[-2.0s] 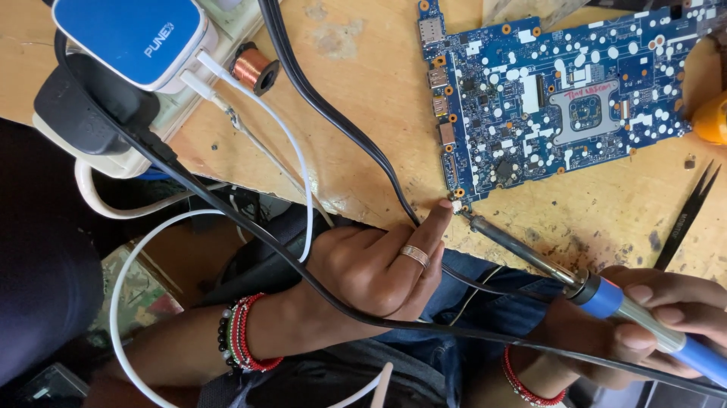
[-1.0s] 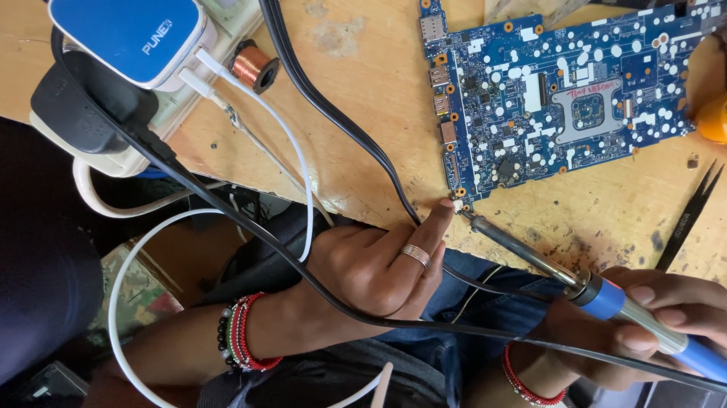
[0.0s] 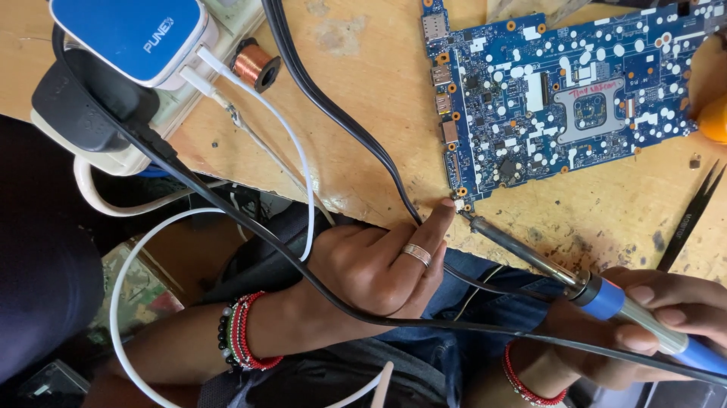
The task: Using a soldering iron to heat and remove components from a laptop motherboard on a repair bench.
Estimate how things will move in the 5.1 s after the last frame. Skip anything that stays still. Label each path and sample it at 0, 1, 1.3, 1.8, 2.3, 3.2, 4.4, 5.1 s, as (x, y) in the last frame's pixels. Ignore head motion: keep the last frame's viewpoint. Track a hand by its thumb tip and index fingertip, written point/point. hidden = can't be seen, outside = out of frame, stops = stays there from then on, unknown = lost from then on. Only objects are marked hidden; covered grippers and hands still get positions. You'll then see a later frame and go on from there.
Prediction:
right hand: (651, 321)/(643, 326) (646, 332)/(644, 312) (644, 326)/(633, 322) (652, 325)/(659, 322) (661, 327)/(673, 324) (652, 292)/(672, 339) (653, 316)/(692, 344) (641, 306)/(682, 342)

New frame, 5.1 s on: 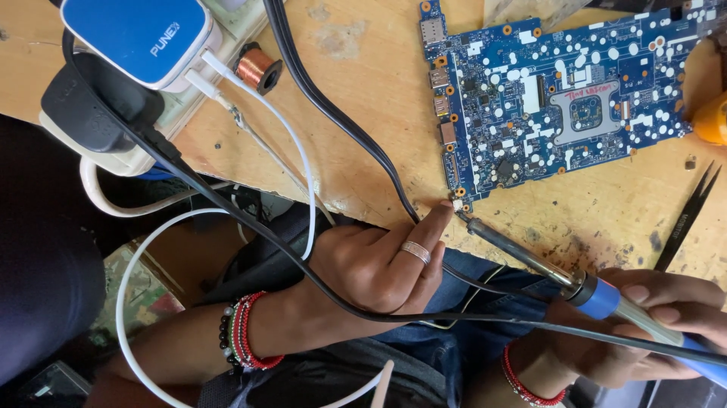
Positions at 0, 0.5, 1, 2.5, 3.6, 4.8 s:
blue-handled soldering iron: (598, 298) (596, 299) (605, 303) (596, 308) (635, 297) (596, 306)
left hand: (445, 244)/(448, 202) (445, 246)/(447, 205) (439, 244)/(437, 231) stops
right hand: (640, 308)/(680, 344) (635, 293)/(679, 327) (662, 312)/(664, 344) (625, 336)/(662, 340) (646, 331)/(686, 335) (627, 331)/(659, 336)

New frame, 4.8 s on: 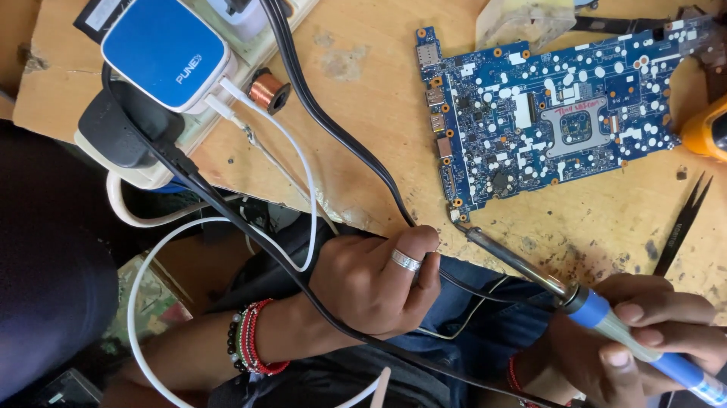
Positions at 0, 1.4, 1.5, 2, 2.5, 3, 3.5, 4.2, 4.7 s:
blue-handled soldering iron: (590, 309) (593, 309) (593, 308) (634, 315) (636, 316) (603, 299) stops
left hand: (439, 259)/(433, 236) (438, 255)/(432, 242) (438, 253)/(433, 241) (436, 255)/(431, 237) (445, 270)/(433, 259) stops
right hand: (619, 333)/(652, 339) (635, 343)/(649, 335) (624, 339)/(650, 335) (683, 364)/(707, 328) (687, 360)/(683, 320) (633, 327)/(677, 325) (630, 332)/(674, 332) stops

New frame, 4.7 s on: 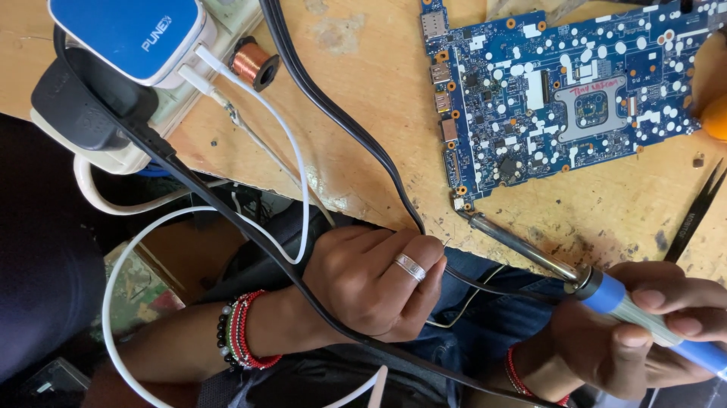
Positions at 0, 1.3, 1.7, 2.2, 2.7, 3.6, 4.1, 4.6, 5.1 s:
blue-handled soldering iron: (603, 294) (630, 299) (602, 310) (598, 305) (596, 304) (598, 303) (614, 311) (620, 300) (599, 308)
right hand: (641, 329)/(682, 331) (638, 327)/(668, 332) (645, 350)/(672, 336) (638, 353)/(669, 335) (634, 345)/(665, 338) (642, 337)/(673, 335) (638, 306)/(667, 322) (646, 335)/(690, 332) (645, 350)/(653, 337)

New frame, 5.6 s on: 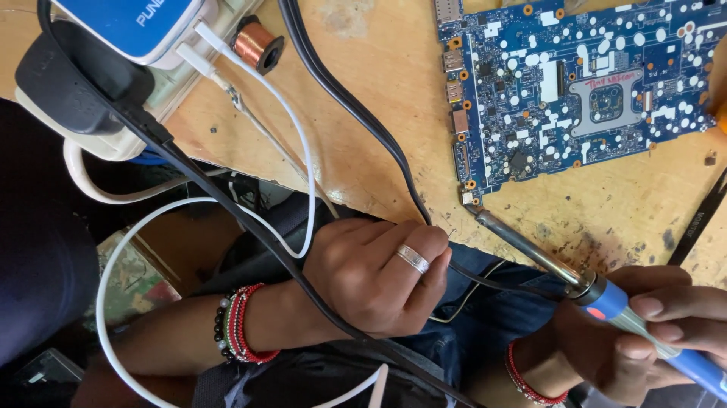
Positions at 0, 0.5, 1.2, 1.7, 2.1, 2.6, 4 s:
right hand: (667, 349)/(667, 336) (645, 344)/(665, 344) (642, 336)/(661, 339) (640, 337)/(658, 345) (649, 344)/(661, 338) (648, 344)/(657, 342) (623, 339)/(644, 346)

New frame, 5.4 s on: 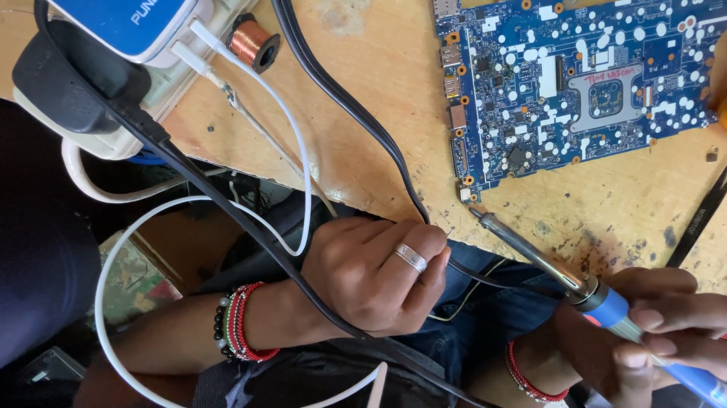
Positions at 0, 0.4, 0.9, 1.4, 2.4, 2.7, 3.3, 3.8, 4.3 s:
blue-handled soldering iron: (604, 306) (661, 302) (608, 308) (604, 305) (603, 302) (603, 303) (656, 300) outside outside
left hand: (448, 251)/(433, 247) (447, 254)/(432, 249) (448, 254)/(432, 250) (447, 253)/(431, 251) (448, 253)/(432, 253) (449, 254)/(433, 251) (456, 274)/(446, 253) (578, 338)/(581, 320) (676, 253)/(725, 227)
right hand: (652, 347)/(653, 340) (668, 323)/(681, 330) (640, 335)/(631, 326) (641, 342)/(658, 325) (643, 331)/(652, 322) (644, 339)/(657, 322) (674, 330)/(699, 331) outside outside

